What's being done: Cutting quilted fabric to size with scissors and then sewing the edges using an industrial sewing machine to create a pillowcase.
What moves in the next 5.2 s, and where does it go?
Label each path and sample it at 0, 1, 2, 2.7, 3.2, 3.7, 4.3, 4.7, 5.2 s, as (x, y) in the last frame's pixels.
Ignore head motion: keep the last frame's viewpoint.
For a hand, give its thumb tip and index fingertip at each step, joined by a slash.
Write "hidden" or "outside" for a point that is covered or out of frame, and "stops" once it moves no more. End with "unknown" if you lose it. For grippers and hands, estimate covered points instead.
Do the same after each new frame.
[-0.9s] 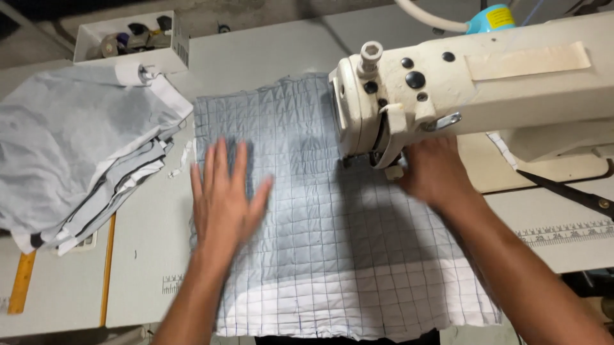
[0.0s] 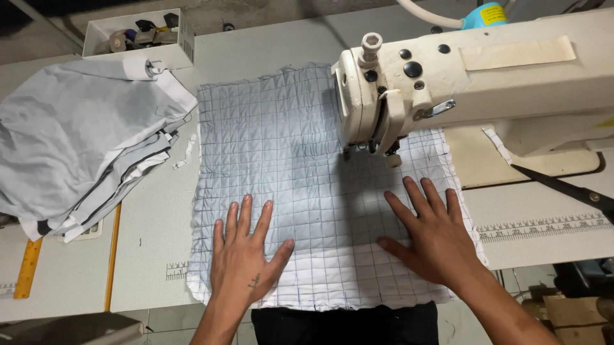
gray and white quilted fabric panel: (326, 184) (324, 150) (318, 113) (311, 99) (312, 88) (312, 84) (310, 78) stops
left hand: (292, 241)/(268, 201) (290, 200)/(268, 168) (286, 158)/(265, 132) (283, 138)/(263, 114) (281, 119)/(261, 97) (280, 109)/(261, 88) (280, 104)/(260, 83) stops
right hand: (381, 243)/(388, 194) (372, 195)/(384, 165) (376, 167)/(393, 160) (397, 161)/(411, 157) (393, 154)/(405, 149) (398, 170)/(408, 167) (398, 170)/(407, 169) (397, 142)/(406, 145) (492, 170)/(493, 143)

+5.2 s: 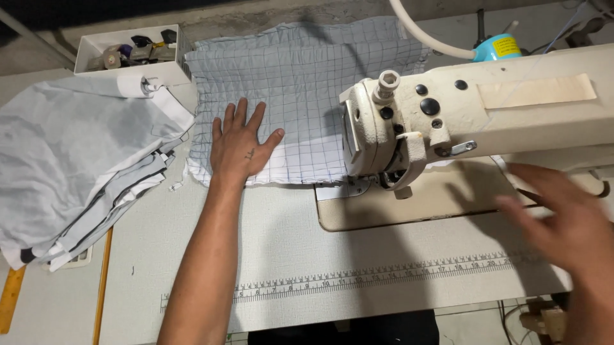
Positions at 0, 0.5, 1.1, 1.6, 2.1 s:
right hand: (501, 201)/(501, 172) (582, 200)/(595, 182) (574, 206)/(591, 184) (573, 204)/(587, 183) unknown

